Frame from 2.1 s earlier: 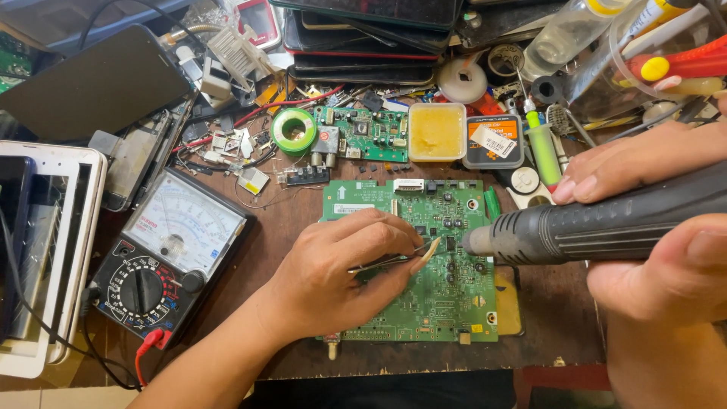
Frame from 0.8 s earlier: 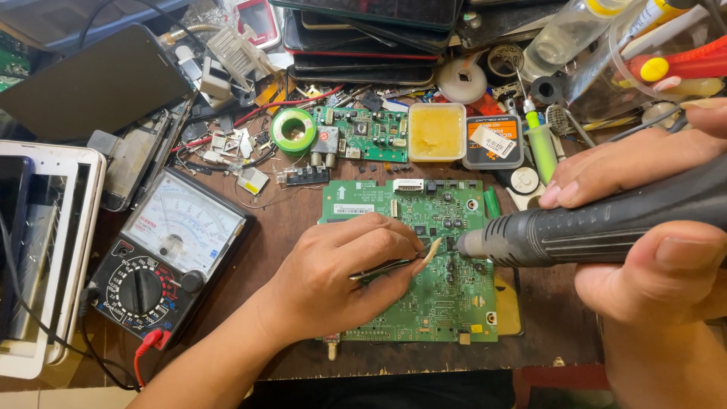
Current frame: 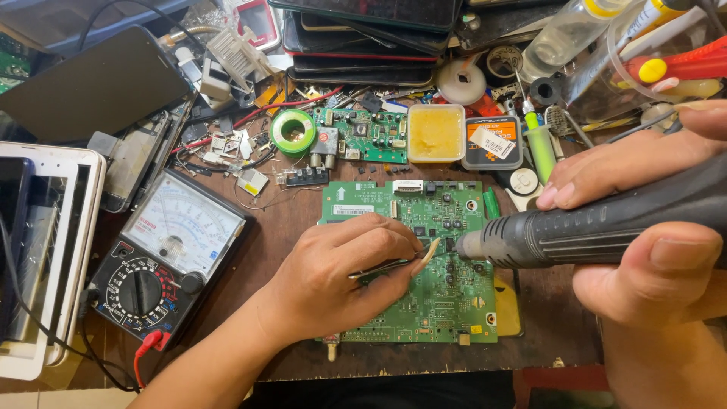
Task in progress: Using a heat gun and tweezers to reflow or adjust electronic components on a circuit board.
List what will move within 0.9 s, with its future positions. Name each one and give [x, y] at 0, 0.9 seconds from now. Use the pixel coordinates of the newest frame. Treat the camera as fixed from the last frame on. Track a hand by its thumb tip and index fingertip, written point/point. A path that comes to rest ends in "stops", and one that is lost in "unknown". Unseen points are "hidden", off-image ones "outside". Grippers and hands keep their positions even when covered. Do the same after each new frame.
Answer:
right hand: [678, 226]/[660, 131] [683, 216]/[583, 202]

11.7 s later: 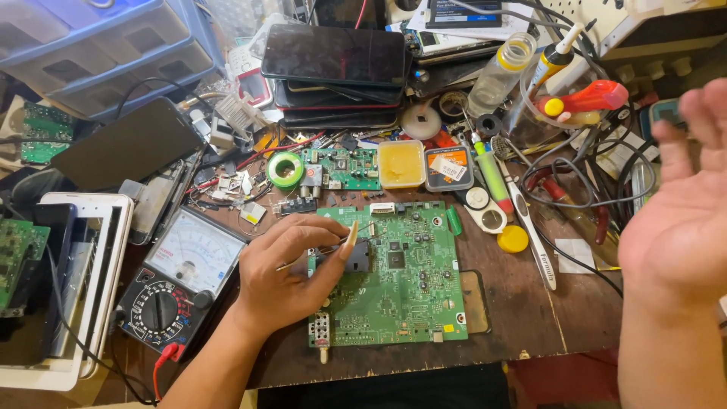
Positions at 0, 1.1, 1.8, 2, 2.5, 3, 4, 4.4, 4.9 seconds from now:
metal tweezers: [314, 254] [394, 145] [355, 169] [349, 172] [348, 168] [411, 135] [511, 176] [458, 166] [348, 167]
left hand: [348, 246]/[336, 246] [247, 245]/[247, 214] [221, 242]/[238, 212] [222, 241]/[241, 214] [226, 238]/[244, 216] [222, 237]/[243, 215] [241, 232]/[258, 214] [234, 234]/[250, 214] [220, 235]/[242, 212]
right hand: [717, 164]/[693, 110] [363, 183]/[361, 159] [333, 191]/[330, 179] [330, 194]/[327, 182] [332, 190]/[330, 181] [402, 144]/[413, 126] [525, 180]/[527, 168] [457, 168]/[476, 155] [333, 188]/[336, 165]

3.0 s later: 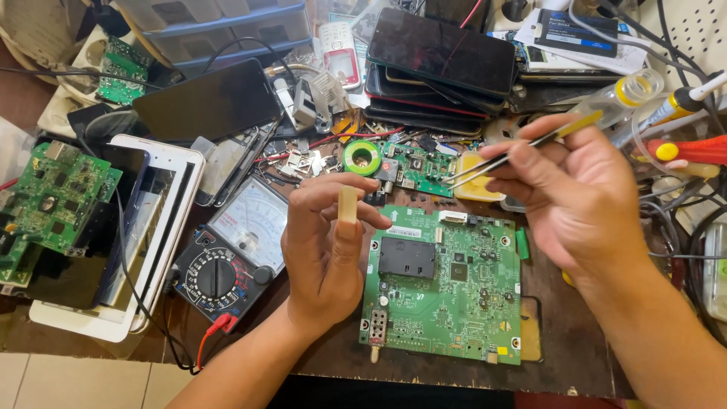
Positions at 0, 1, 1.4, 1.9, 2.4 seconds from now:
metal tweezers: [523, 149] [598, 208] [567, 190] [450, 169] [440, 167]
left hand: [341, 220]/[353, 199] [358, 218]/[364, 201] [352, 219]/[359, 199] [340, 217]/[352, 196] [349, 215]/[357, 196]
right hand: [512, 156]/[526, 139] [614, 215]/[618, 204] [567, 192]/[589, 182] [426, 186]/[440, 165] [419, 190]/[427, 168]

